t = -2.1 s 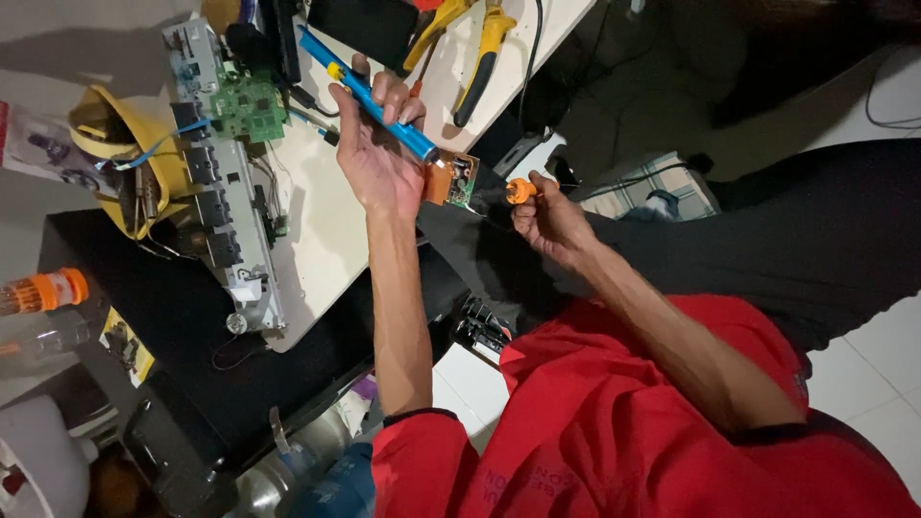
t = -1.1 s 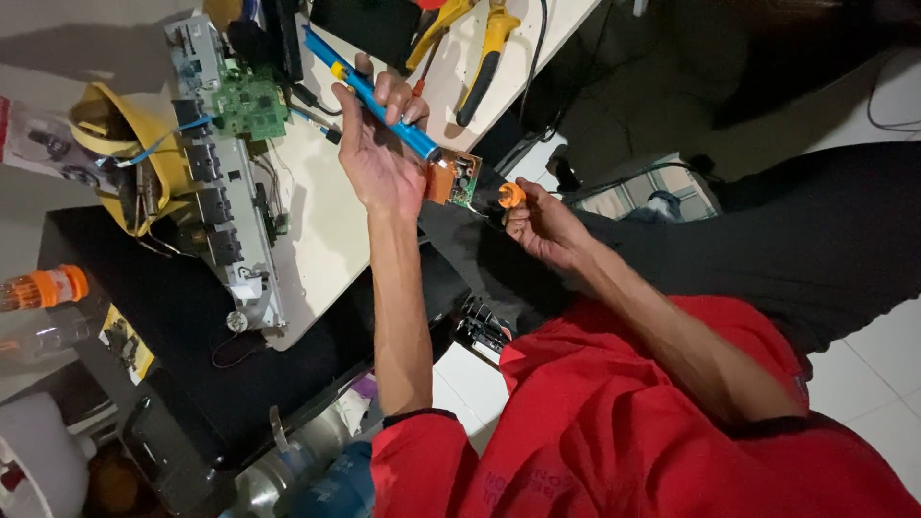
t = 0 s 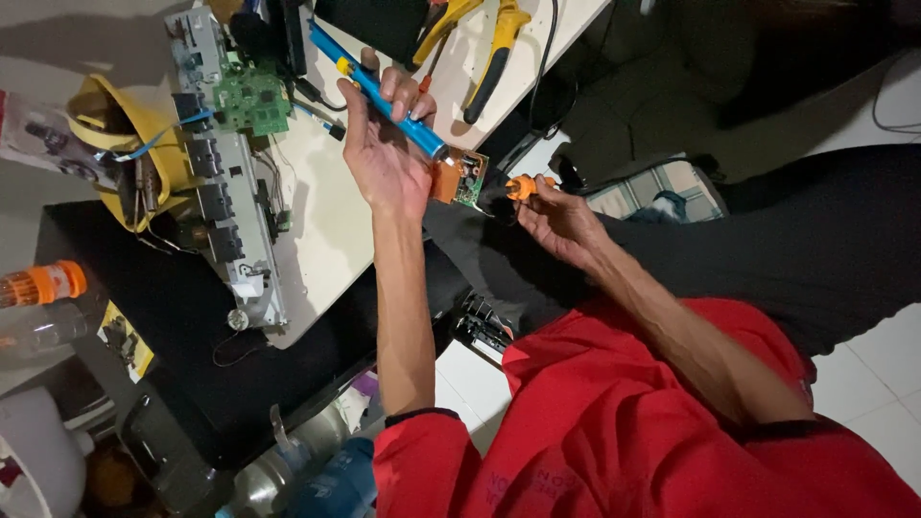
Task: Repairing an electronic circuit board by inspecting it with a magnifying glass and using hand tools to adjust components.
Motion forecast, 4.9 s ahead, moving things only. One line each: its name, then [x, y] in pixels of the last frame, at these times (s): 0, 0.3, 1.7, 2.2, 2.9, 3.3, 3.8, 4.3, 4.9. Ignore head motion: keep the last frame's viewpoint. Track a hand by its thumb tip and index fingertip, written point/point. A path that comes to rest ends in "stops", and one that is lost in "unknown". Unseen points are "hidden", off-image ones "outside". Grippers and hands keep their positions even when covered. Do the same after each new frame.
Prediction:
blue desoldering pump: [377, 91] [381, 94] [380, 95] [388, 85] [390, 82] [388, 86] [389, 83] [377, 89] [388, 120]
left hand: [341, 88]/[368, 53] [343, 89]/[370, 54] [342, 86]/[370, 52] [353, 73]/[380, 45] [354, 73]/[383, 44] [352, 76]/[380, 47] [353, 74]/[383, 43] [346, 84]/[372, 48] [376, 133]/[405, 84]
right hand: [541, 186]/[533, 179] [537, 180]/[526, 181] [541, 177]/[531, 176] [536, 177]/[524, 183] [540, 175]/[528, 181] [541, 174]/[529, 176] [536, 177]/[525, 182] [543, 172]/[532, 177] [547, 164]/[537, 178]

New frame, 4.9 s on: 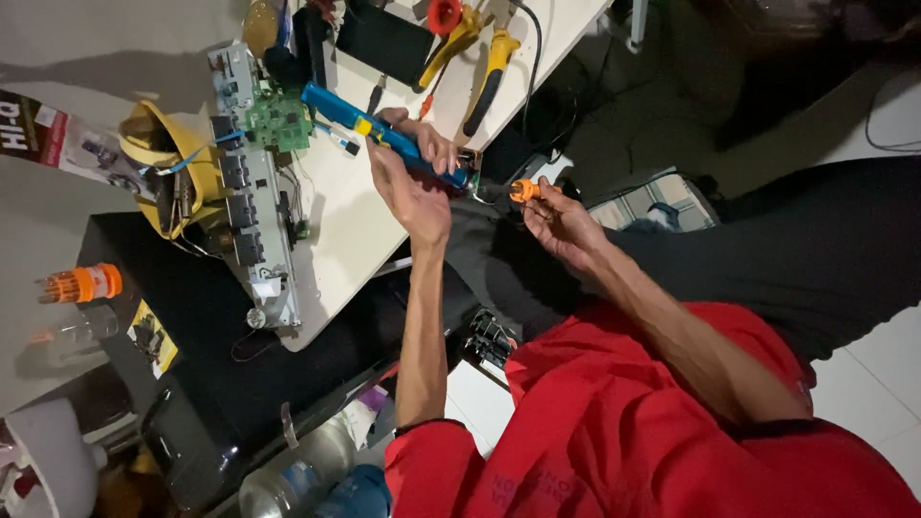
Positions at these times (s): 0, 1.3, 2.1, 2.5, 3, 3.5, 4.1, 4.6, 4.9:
blue desoldering pump: [384, 135] [415, 142] [413, 143] [414, 144] [338, 152] [337, 134] [401, 158] [406, 160] [410, 148]
orange soldering iron: [522, 190] [524, 189] [527, 189] [528, 187] [533, 184] [558, 171] [604, 147] [653, 40] [658, 43]
small green circuit board with copper plate: [463, 167] [463, 167] [463, 167] [463, 167] [463, 167] [463, 167] [463, 167] [418, 187] [416, 181]
left hand: [373, 146]/[399, 104] [425, 156]/[443, 119] [423, 154]/[442, 133] [419, 154]/[439, 134] [357, 177]/[379, 151] [348, 154]/[348, 141] [429, 214]/[406, 150] [415, 211]/[406, 157] [420, 202]/[400, 155]
right hand: [545, 176]/[538, 189] [544, 176]/[538, 189] [546, 174]/[537, 188] [548, 174]/[538, 185] [556, 172]/[544, 184] [579, 156]/[569, 169] [625, 134]/[603, 147] [694, 26]/[658, 28] [706, 32]/[679, 29]

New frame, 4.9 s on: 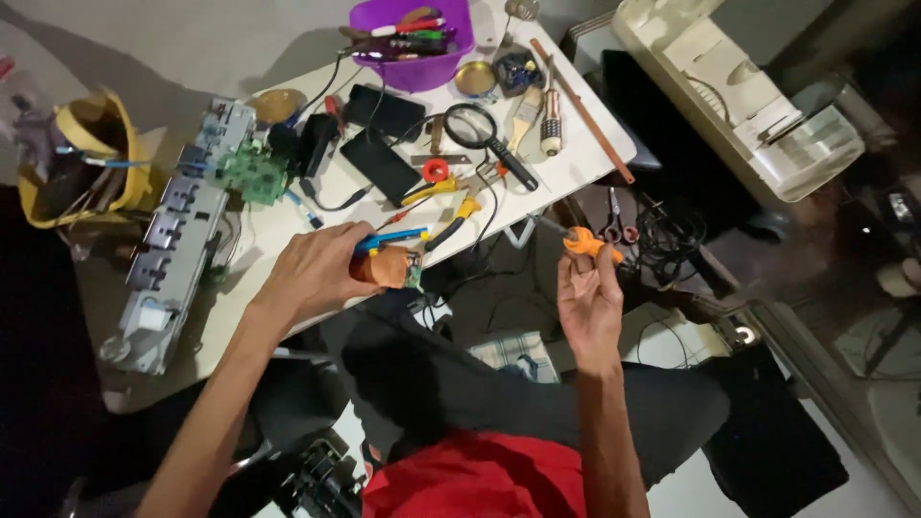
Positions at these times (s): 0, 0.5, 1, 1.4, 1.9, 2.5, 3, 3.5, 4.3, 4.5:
blue desoldering pump: [386, 240] [408, 226] [433, 208] [469, 160] [513, 118] [549, 80] [546, 74] [512, 106] [422, 122] [423, 120]
orange soldering iron: [581, 242] [589, 263] [602, 261] [614, 262] [628, 269] [647, 284] [650, 286] [645, 276] outside outside
small green circuit board with copper plate: [391, 268] [414, 242] [439, 213] [474, 167] [513, 129] [547, 91] [544, 82] [514, 114] [433, 129] [435, 127]
left hand: [377, 287]/[373, 242] [402, 261]/[392, 216] [437, 235]/[416, 186] [473, 195]/[450, 141] [508, 160]/[495, 95] [541, 118]/[525, 45] [535, 118]/[522, 48] [511, 146]/[495, 79] [439, 155]/[404, 100] [437, 152]/[402, 97]
right hand: [611, 248]/[594, 239] [619, 269]/[606, 263] [634, 270]/[619, 260] [645, 276]/[629, 267] [657, 285]/[641, 276] [673, 304]/[660, 294] [678, 305]/[665, 294] [674, 297]/[657, 282] outside outside

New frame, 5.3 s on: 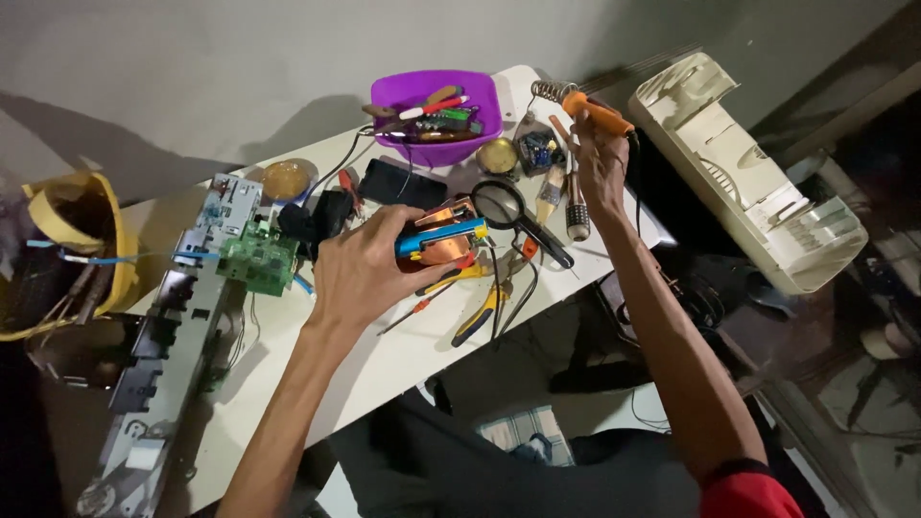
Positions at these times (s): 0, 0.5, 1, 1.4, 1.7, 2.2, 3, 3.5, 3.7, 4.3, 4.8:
blue desoldering pump: [439, 237] [444, 247] [460, 246] [458, 255] [457, 252] [465, 251] [467, 277] [382, 293] [373, 296] [381, 296] [365, 317]
small green circuit board with copper plate: [448, 240] [451, 255] [454, 256] [453, 264] [453, 261] [474, 254] [481, 265] [500, 267] [498, 272] [523, 304] [517, 337]
left hand: [451, 265]/[419, 219] [459, 278]/[426, 237] [443, 283]/[432, 234] [440, 290]/[432, 240] [444, 288]/[434, 237] [458, 286]/[442, 238] [469, 302]/[444, 257] [373, 312]/[374, 286] [358, 323]/[362, 294] [392, 311]/[379, 271] [529, 399]/[544, 275]
right hand: [583, 111]/[583, 112] [478, 262]/[506, 221] [469, 282]/[474, 266] [485, 275]/[483, 268] [492, 271]/[491, 265] [515, 258]/[507, 254] [480, 283]/[489, 279] [503, 285]/[518, 273] [506, 290]/[520, 279] [551, 322]/[537, 304] [535, 351]/[536, 339]

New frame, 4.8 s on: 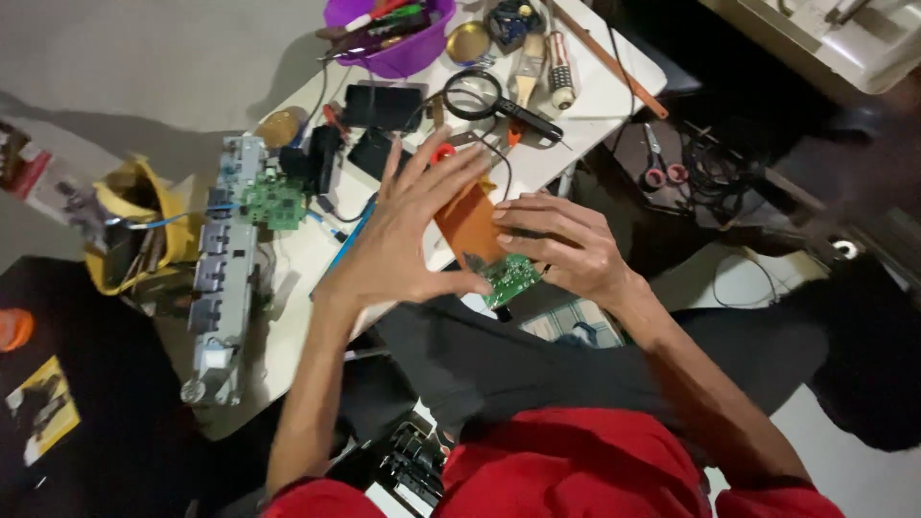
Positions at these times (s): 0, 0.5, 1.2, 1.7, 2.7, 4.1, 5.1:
small green circuit board with copper plate: [484, 242] [507, 286] [549, 228] [516, 175] [480, 197] [469, 182] [469, 182]
black magnifying glass: [492, 102] [492, 102] [492, 102] [492, 102] [511, 116] [540, 241] [545, 239]
left hand: [496, 301]/[492, 169] [506, 281]/[492, 263] [554, 230]/[549, 220] [530, 174]/[515, 172] [479, 201]/[479, 184] [482, 188]/[479, 171] [480, 188]/[479, 168]
right hand: [507, 252]/[503, 240] [554, 291]/[518, 271] [639, 235]/[614, 182] [555, 259]/[552, 252] [536, 140]/[540, 116] [565, 260]/[580, 236] [569, 257]/[586, 236]

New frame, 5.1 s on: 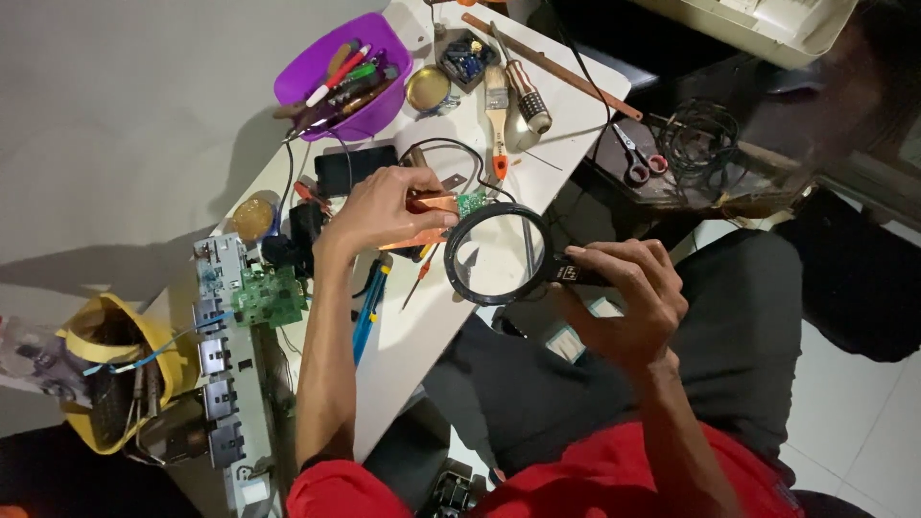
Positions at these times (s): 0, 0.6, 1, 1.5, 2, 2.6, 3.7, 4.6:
small green circuit board with copper plate: [437, 219] [429, 230] [415, 233] [423, 232] [430, 235] [422, 272] stops
black magnifying glass: [530, 259] [550, 162] [486, 137] stops
left hand: [451, 222]/[444, 202] [444, 236]/[435, 216] [426, 235]/[423, 220] [432, 233]/[433, 218] [441, 239]/[444, 223] [436, 273]/[444, 257] stops
right hand: [558, 272]/[571, 249] [563, 193]/[577, 168] [505, 157]/[506, 132] [520, 169]/[510, 156] [497, 217]/[494, 210] [487, 269]/[489, 260] [495, 262]/[492, 259] [493, 265]/[497, 266]

